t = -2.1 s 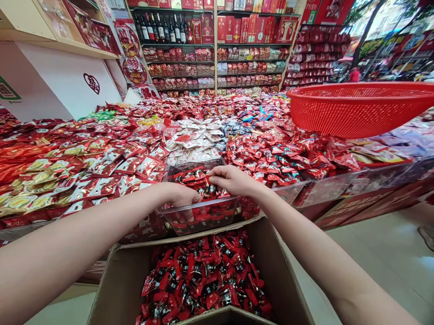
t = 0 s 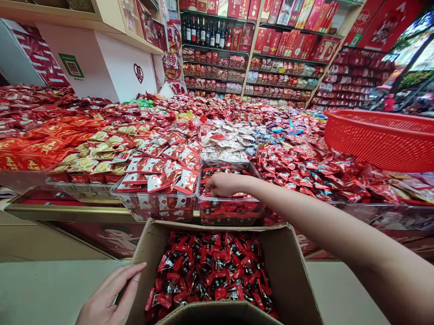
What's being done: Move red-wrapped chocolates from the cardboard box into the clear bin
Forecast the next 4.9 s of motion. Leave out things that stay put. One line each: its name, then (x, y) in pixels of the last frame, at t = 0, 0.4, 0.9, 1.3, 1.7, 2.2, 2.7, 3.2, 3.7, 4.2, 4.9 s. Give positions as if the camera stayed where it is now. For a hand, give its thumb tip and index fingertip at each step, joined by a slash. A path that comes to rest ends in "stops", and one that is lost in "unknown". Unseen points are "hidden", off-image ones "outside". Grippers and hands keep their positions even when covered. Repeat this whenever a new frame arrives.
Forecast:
left hand: (138, 282)/(142, 269) (141, 283)/(148, 269) (140, 282)/(146, 269) (140, 283)/(145, 270) (139, 283)/(145, 271) (139, 282)/(144, 272) (139, 283)/(144, 271) (139, 281)/(144, 270) (140, 280)/(145, 269) (190, 262)/(189, 261) (209, 250)/(206, 239)
right hand: (212, 195)/(208, 197) (213, 195)/(207, 197) (210, 195)/(209, 197) (211, 196)/(207, 196) (212, 195)/(211, 196) (209, 203)/(209, 205) (207, 211)/(206, 207) (209, 211)/(206, 209) (208, 204)/(205, 202) (225, 271)/(221, 271) (217, 235)/(227, 252)

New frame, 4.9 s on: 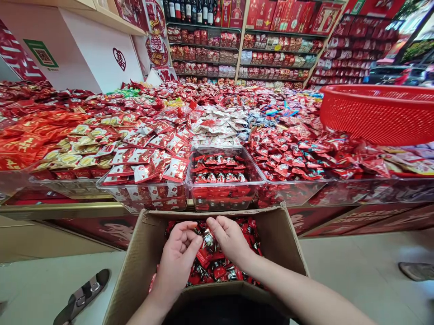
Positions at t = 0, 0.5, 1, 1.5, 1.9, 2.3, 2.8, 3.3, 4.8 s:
red and black wrapped chocolate: (207, 247) (213, 236) (224, 162) hidden hidden hidden hidden hidden hidden
left hand: (200, 235)/(198, 225) (211, 236)/(220, 241) (200, 248)/(207, 249) (201, 260)/(206, 260) (203, 260)/(208, 259) (204, 260)/(208, 259) (206, 259)/(210, 259) (207, 260)/(211, 260) (211, 235)/(207, 251)
right hand: (208, 221)/(219, 236) (217, 227)/(224, 239) (224, 158)/(226, 162) (215, 183)/(217, 184) (213, 185)/(215, 186) (213, 195)/(212, 190) (213, 199)/(210, 192) (214, 199)/(213, 195) (226, 215)/(229, 237)

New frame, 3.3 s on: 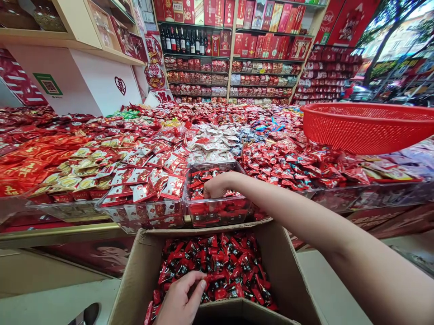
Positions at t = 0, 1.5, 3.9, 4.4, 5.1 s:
red and black wrapped chocolate: hidden (216, 249) (221, 254) (219, 239) hidden
left hand: (207, 281)/(212, 281) (210, 253)/(207, 270) unknown
right hand: (212, 216)/(211, 211) (224, 231)/(228, 254) (229, 244)/(229, 252) (234, 223)/(232, 228) (223, 196)/(222, 197)

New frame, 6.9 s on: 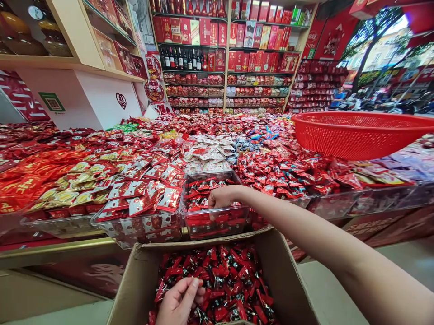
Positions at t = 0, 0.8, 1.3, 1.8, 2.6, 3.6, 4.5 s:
red and black wrapped chocolate: hidden hidden (204, 265) (210, 259) (217, 260) hidden hidden
right hand: (212, 225)/(211, 219) (234, 311)/(235, 303) (208, 253)/(213, 268) (215, 267)/(214, 265) (223, 251)/(220, 258) (237, 203)/(234, 204) (235, 220)/(238, 216)

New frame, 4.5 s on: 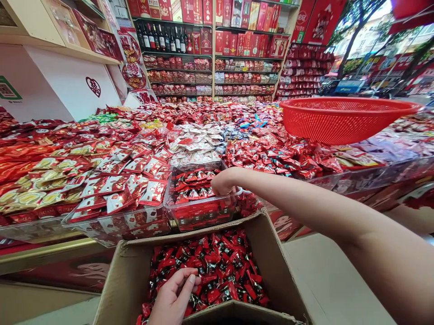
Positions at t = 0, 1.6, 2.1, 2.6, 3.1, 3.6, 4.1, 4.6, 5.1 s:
red and black wrapped chocolate: hidden hidden hidden (183, 281) (178, 265) (190, 259) (192, 258) (188, 253) (190, 254)
right hand: (223, 210)/(226, 206) (206, 218)/(199, 221) (215, 203)/(213, 204) (217, 201)/(212, 206) (199, 219)/(206, 224) (190, 278)/(198, 284) (197, 253)/(205, 274) (197, 259)/(197, 262) (200, 258)/(202, 237)

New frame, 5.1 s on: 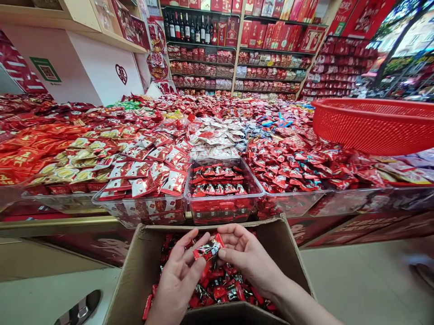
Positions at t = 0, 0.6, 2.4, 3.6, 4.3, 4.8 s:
red and black wrapped chocolate: (209, 247) (221, 173) hidden hidden hidden hidden
left hand: (204, 258)/(199, 231) (184, 263)/(186, 250) unknown
right hand: (220, 253)/(220, 232) (225, 180)/(222, 175) (233, 289)/(224, 284) (212, 254)/(214, 256) (216, 249)/(219, 234) (214, 260)/(213, 245)

